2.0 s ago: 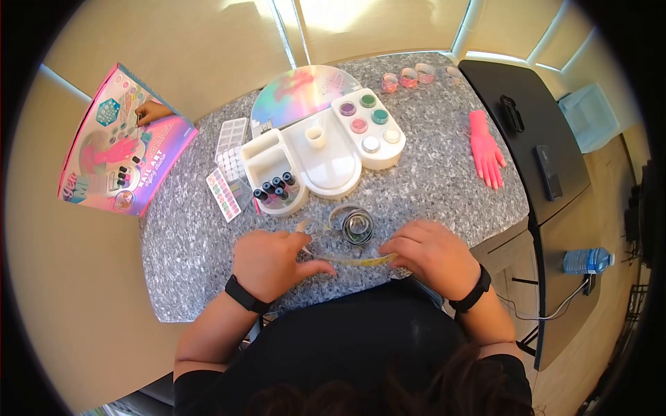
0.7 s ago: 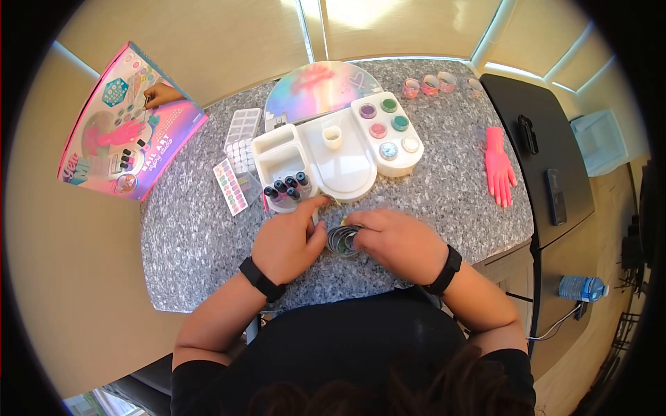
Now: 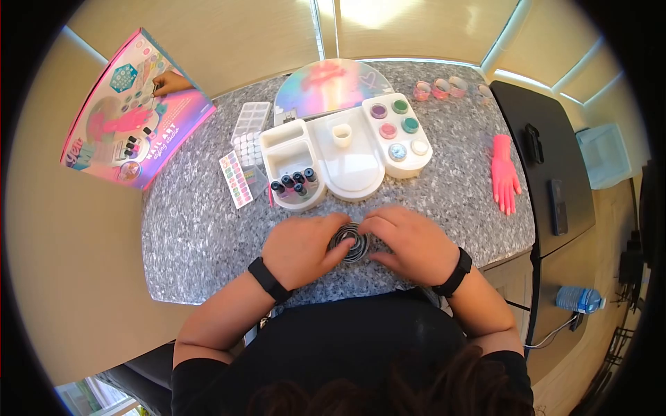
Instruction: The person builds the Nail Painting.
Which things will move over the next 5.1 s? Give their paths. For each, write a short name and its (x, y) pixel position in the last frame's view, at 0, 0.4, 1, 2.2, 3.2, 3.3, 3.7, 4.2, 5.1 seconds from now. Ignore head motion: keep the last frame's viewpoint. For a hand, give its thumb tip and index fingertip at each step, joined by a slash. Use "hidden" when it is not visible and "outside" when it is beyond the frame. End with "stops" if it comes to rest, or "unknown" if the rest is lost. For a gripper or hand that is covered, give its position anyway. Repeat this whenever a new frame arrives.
yellow patterned foil roll: (350, 242) (341, 233) (282, 152) (276, 162) stops
pink patterned foil rolls: (431, 89) (431, 89) (431, 89) (426, 88) (348, 245) (350, 249) stops
curled translucent foil strip: (484, 95) (484, 95) (484, 95) (484, 95) (484, 95) (484, 95) (484, 95) (484, 95) (440, 149)
curled pale pink foil strip: (457, 87) (457, 87) (457, 87) (457, 87) (457, 87) (457, 87) (457, 87) (457, 87) (428, 146)
left hand: (345, 237)/(345, 221) (330, 223)/(326, 217) (177, 213)/(221, 184) (180, 244)/(249, 197) (331, 254)/(334, 240) (329, 260)/(335, 248) (326, 267)/(335, 250) (322, 269)/(330, 239) (320, 266)/(328, 237)
right hand: (378, 252)/(366, 226) (353, 248)/(340, 210) (287, 161)/(274, 138) (435, 90)/(431, 85) (367, 261)/(354, 249) (374, 264)/(362, 255) (382, 266)/(366, 256) (456, 128)/(461, 108) (452, 159)/(450, 154)

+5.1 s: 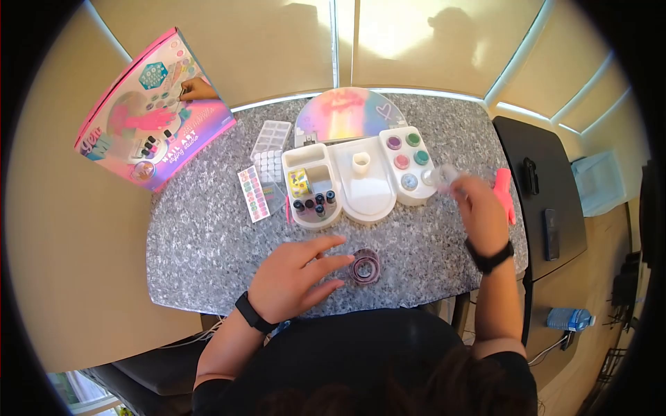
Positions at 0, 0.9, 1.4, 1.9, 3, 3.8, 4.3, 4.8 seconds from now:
curled translucent foil strip: (447, 181) (360, 296) (359, 279) (380, 272) (370, 298) (371, 283) hidden hidden
curled pale pink foil strip: (437, 178) (411, 236) (411, 236) (411, 236) (411, 236) (390, 244) (368, 286) (366, 289)
left hand: (334, 282)/(346, 254) (340, 296)/(340, 284) (334, 285)/(336, 278) (326, 284)/(337, 280) (354, 275)/(354, 268) (369, 293)/(374, 264) (348, 295)/(346, 282) (343, 295)/(335, 283)
right hand: (457, 190)/(456, 186) (378, 295)/(384, 286) (380, 284)/(388, 275) (405, 271)/(400, 268) (392, 290)/(385, 295) (408, 260)/(404, 255) (387, 294)/(390, 281) (389, 294)/(398, 279)

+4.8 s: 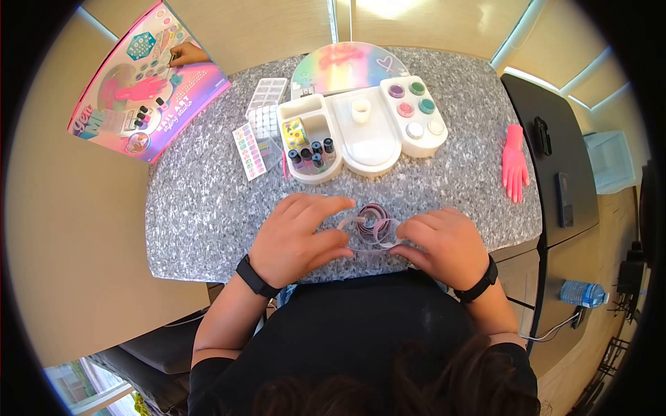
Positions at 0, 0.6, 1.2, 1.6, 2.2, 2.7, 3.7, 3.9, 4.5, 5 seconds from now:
pink patterned foil rolls: (374, 220) (374, 220) (374, 220) (374, 220) (373, 203) (371, 203) (339, 180) (325, 159) (316, 125) (323, 134)
curled pale pink foil strip: (370, 245) (373, 263) (377, 258) (367, 231) hidden hidden hidden hidden hidden hidden
left hand: (345, 253)/(335, 238) (336, 264)/(329, 253) (334, 253)/(343, 245) (322, 210)/(339, 197) (362, 220)/(361, 197) (359, 220)/(355, 199) (319, 177)/(320, 161) (305, 164)/(307, 145) (247, 152)/(241, 149) (276, 88)/(257, 76)
right hand: (396, 252)/(406, 234) (416, 236)/(422, 233) (420, 227)/(415, 194) (400, 202)/(396, 176) (389, 201)/(383, 179) (384, 200)/(383, 180) (343, 209)/(333, 159) (334, 171)/(323, 139) (328, 134)/(320, 113) (335, 146)/(320, 119)

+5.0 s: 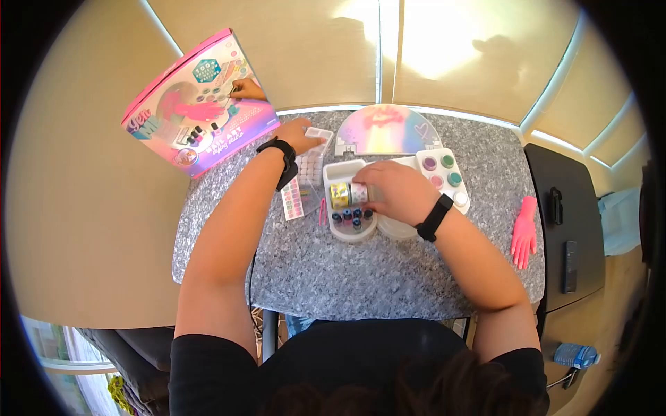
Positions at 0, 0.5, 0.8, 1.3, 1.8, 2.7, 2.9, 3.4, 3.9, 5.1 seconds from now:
pink patterned foil rolls: (359, 192) (384, 227) stops
white nail station tray: (396, 194) (416, 211) stops
clear compartment nail case: (316, 140) (314, 138) (314, 132) (325, 143) (358, 195) (360, 189) stops
sheet of white adhesive tabs: (309, 167) (309, 167) (309, 167) (309, 167) (309, 167) (306, 148) (354, 199) (363, 200) (365, 201) (356, 208)
clear plastic sheet: (309, 199) (309, 199) (309, 199) (309, 199) (309, 199) (309, 199) hidden hidden hidden (309, 223)
left hand: (321, 137)/(305, 122) (321, 142)/(304, 121) (320, 138)/(307, 115) (311, 129)/(308, 119) (346, 197)/(342, 179) (301, 156)/(291, 141) (351, 200)/(354, 182) (358, 207)/(369, 184) (357, 208)/(369, 182) (314, 232)/(314, 200)
right hand: (368, 204)/(358, 178) (407, 239)/(391, 206) (434, 251)/(431, 220) (430, 258)/(428, 226) stops

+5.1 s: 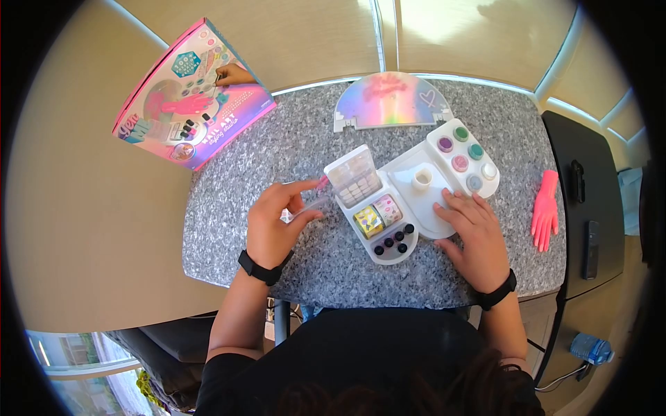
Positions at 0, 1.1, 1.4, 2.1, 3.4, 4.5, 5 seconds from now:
clear plastic sheet: (310, 207) (359, 190) hidden hidden hidden hidden hidden
colorful nail sticker sheet: (287, 214) (287, 214) (283, 223) (352, 206) (354, 193) stops
small bag of gems: (309, 207) (309, 207) (309, 207) hidden (378, 247) (375, 183) hidden
pink tweezers: (322, 182) (322, 182) (322, 182) (322, 182) (322, 182) (300, 153) (370, 217)
left hand: (314, 217)/(311, 184) (285, 204)/(279, 171) (283, 211)/(276, 192) (343, 215)/(340, 208) (364, 260)/(366, 261) (305, 159)/(298, 151) (376, 227)/(360, 214)

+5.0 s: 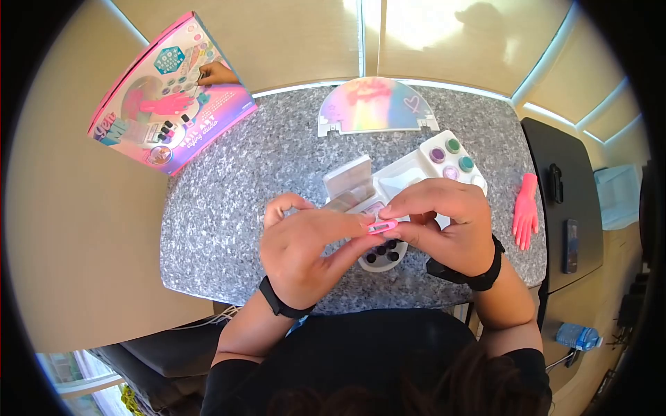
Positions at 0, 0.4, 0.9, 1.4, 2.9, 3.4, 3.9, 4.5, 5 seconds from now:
white nail station tray: (410, 187) (410, 187) (410, 187) (410, 187) (410, 187) (397, 196) (398, 187) stops
pink tweezers: (382, 226) (386, 185) (372, 188) (363, 155) stops
pink practice hand: (526, 211) (526, 211) (526, 211) (525, 203) (417, 190) (401, 187) stops
holographic semicircle backdrop: (376, 106) (376, 106) (376, 106) (376, 106) (376, 106) (376, 106) (376, 106) (380, 110) (397, 105)
left hand: (375, 234)/(362, 222) (334, 239)/(303, 195) (327, 232)/(310, 194) (336, 233)/(317, 192) (329, 235)/(324, 201) (308, 163)/(326, 147) (289, 109)/(294, 114) (316, 118)/(319, 116) (327, 133)/(336, 119)
right hand: (389, 229)/(386, 213) (401, 182)/(398, 172) (386, 195)/(381, 180) (513, 221)/(530, 195) (420, 226)/(420, 190) (396, 226)/(401, 186) (479, 100)/(464, 104) (460, 118)/(448, 125) (452, 130)/(449, 130)

